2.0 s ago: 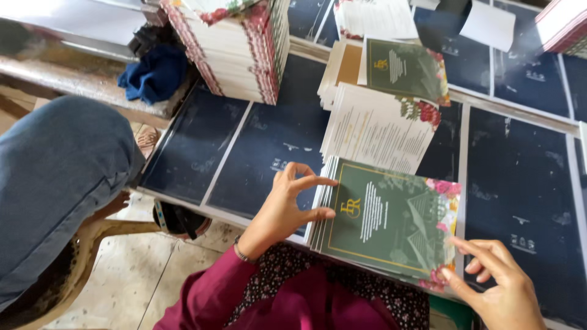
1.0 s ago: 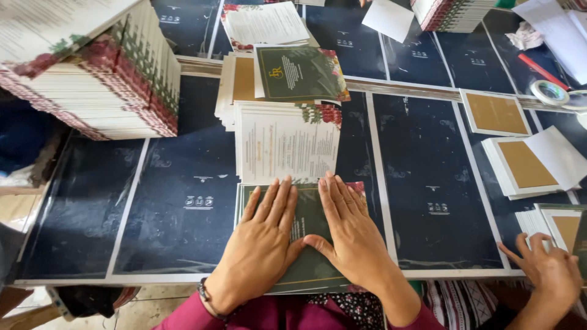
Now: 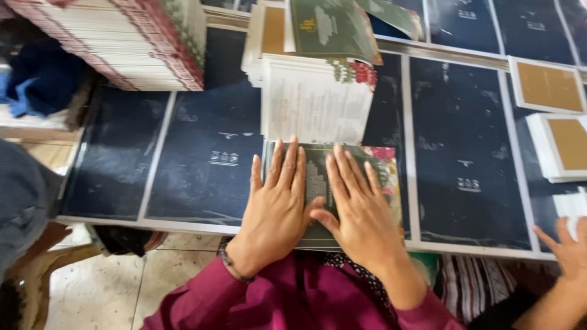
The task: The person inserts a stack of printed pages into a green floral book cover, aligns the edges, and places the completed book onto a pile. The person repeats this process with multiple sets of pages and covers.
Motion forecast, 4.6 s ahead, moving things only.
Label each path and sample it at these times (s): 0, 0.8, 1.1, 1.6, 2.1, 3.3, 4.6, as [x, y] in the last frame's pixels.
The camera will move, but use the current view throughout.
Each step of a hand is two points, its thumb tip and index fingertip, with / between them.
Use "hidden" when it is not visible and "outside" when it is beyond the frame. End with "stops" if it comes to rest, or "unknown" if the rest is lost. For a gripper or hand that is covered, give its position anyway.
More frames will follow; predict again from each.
stack of green floral booklets: [330, 194] [321, 199] [329, 195] [334, 192] [319, 228] [316, 225] [234, 217]
left hand: [324, 198]/[303, 149] [316, 248]/[299, 177] [285, 248]/[274, 183] [278, 268]/[293, 255] [301, 274]/[307, 243] [301, 266]/[303, 244] [278, 235]/[291, 185]
right hand: [308, 214]/[327, 156] [352, 190]/[387, 132] [374, 174]/[402, 136] [409, 157]/[360, 151] [421, 200]/[370, 183] [388, 200]/[355, 174] [316, 198]/[324, 175]

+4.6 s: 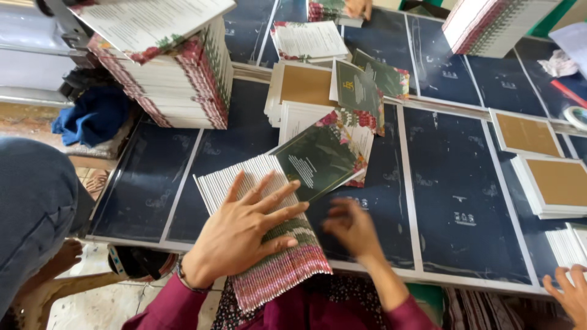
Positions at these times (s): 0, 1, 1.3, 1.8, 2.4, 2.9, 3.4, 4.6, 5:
stack of green floral booklets: [261, 229] [278, 220] [287, 218] [276, 223] [273, 224] [272, 224] [264, 221] stops
green floral cover sheet: [319, 158] [460, 174] [452, 171] [452, 171] [452, 171] [452, 171] hidden hidden hidden
stack of floral booklets with white printed face: hidden hidden hidden hidden [330, 203] [359, 218] [359, 218] [353, 222] [346, 214]
left hand: [300, 246]/[310, 204] [311, 218]/[313, 189] [313, 208]/[324, 185] [300, 216]/[306, 193] [294, 214]/[305, 195] [293, 213]/[305, 193] [287, 212]/[298, 201] [292, 210]/[299, 201] [281, 207]/[294, 201]
right hand: [325, 224]/[332, 204] [455, 191]/[459, 187] [332, 239]/[316, 237] [319, 231]/[318, 228] [351, 232]/[350, 206] [327, 238]/[326, 221] [355, 226]/[346, 212] [354, 272]/[350, 238] [335, 239]/[331, 230]

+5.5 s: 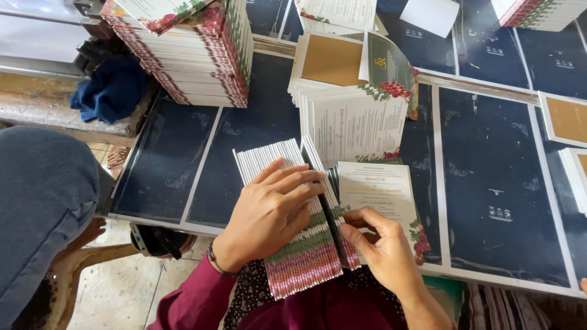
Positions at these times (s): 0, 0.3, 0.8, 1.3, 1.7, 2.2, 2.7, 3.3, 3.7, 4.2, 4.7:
stack of green floral booklets: [292, 216] [293, 216] [289, 216] [296, 215] [290, 216] [290, 215] [285, 217] [286, 218] [281, 219] [280, 219] [276, 221]
left hand: [310, 204]/[327, 190] [310, 202]/[325, 194] [312, 202]/[319, 197] [303, 209]/[323, 199] [300, 208]/[318, 200] [296, 209]/[319, 196] [294, 210]/[314, 199] [291, 210]/[307, 204] [289, 209]/[307, 207] [278, 210]/[296, 203] [278, 207]/[295, 209]
right hand: [342, 229]/[340, 222] [344, 228]/[342, 220] [368, 222]/[363, 204] [363, 244]/[377, 200] [363, 225]/[357, 207] [386, 218]/[381, 203] [351, 229]/[344, 220] [329, 242]/[337, 211] [347, 223]/[342, 226] [417, 213]/[424, 193] [330, 232]/[336, 210]

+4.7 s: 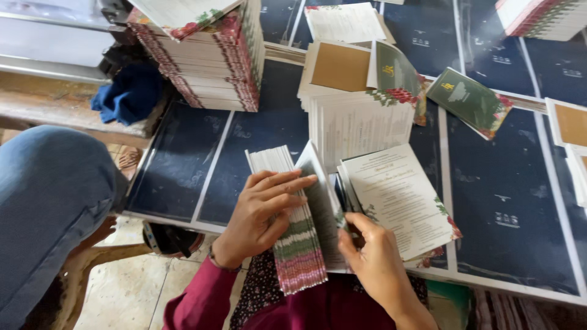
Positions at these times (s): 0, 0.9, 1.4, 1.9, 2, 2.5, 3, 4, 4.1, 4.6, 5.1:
left hand: [289, 207]/[305, 209] [287, 207]/[313, 199] [294, 213]/[305, 203] [289, 213]/[307, 202] [288, 214]/[308, 203] [287, 213]/[307, 204] [285, 209]/[303, 204] [287, 208]/[279, 219] [286, 210]/[284, 217] [285, 211]/[295, 210] [291, 212]/[304, 207]
right hand: [338, 233]/[344, 213] [315, 240]/[317, 224] [452, 222]/[444, 207] [316, 237]/[315, 229] [320, 235]/[316, 228] [321, 237]/[327, 221] [362, 232]/[363, 207] [491, 226]/[478, 198] [481, 213]/[515, 187] [303, 243]/[299, 233] [321, 239]/[313, 223]

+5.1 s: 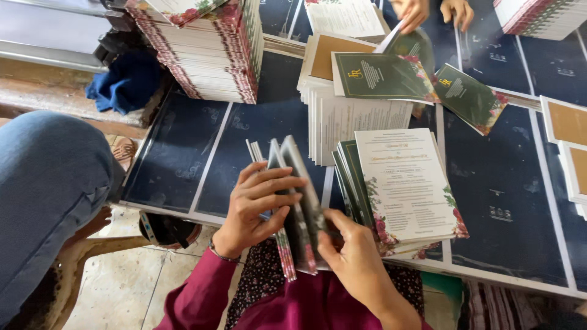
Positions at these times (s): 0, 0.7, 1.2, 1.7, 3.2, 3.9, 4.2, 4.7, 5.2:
stack of green floral booklets: [280, 211] [278, 212] [273, 213] [267, 214] [418, 192] [428, 187] [427, 186] [431, 189] [428, 192]
left hand: [290, 204]/[302, 199] [283, 203]/[297, 200] [275, 201]/[302, 187] [278, 205]/[297, 180] [433, 134]/[392, 129] [419, 135]/[395, 136] [417, 135]/[394, 131] [418, 139]/[394, 138] [417, 147]/[391, 142]
right hand: [319, 231]/[311, 216] [360, 237]/[373, 190] [290, 248]/[294, 218] [528, 211]/[514, 185] [444, 253]/[423, 251] [454, 261]/[445, 244] [452, 262]/[439, 237] [456, 262]/[443, 245] [466, 226]/[441, 236]

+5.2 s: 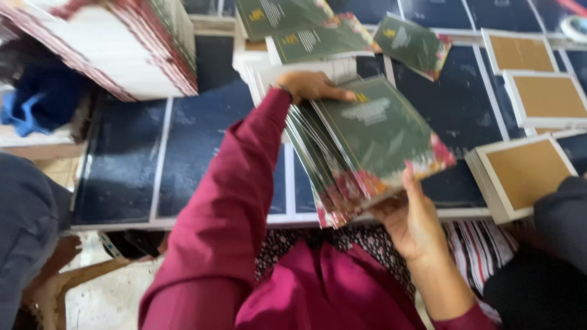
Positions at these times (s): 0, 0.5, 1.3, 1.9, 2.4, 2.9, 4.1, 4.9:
stack of green floral booklets: [374, 142] [338, 107] [224, 147] [218, 153] [207, 151] [153, 130] [147, 125] [147, 125]
stack of floral booklets with white printed face: [335, 183] [335, 183] [335, 183] [335, 183] [335, 183] [335, 183] [354, 161] [359, 156]
left hand: [355, 99]/[335, 100] [282, 82]/[298, 80] [181, 162]/[172, 99] [181, 179]/[154, 121] [168, 148]/[167, 150] [113, 111]/[111, 135] [349, 131]/[334, 109] [312, 153]/[315, 109]
right hand: [410, 166]/[392, 181] [352, 178]/[381, 139] [253, 185]/[267, 155] [249, 180]/[266, 134] [237, 150]/[259, 133] [267, 214]/[252, 187] [371, 209]/[357, 207] [378, 206]/[397, 169]

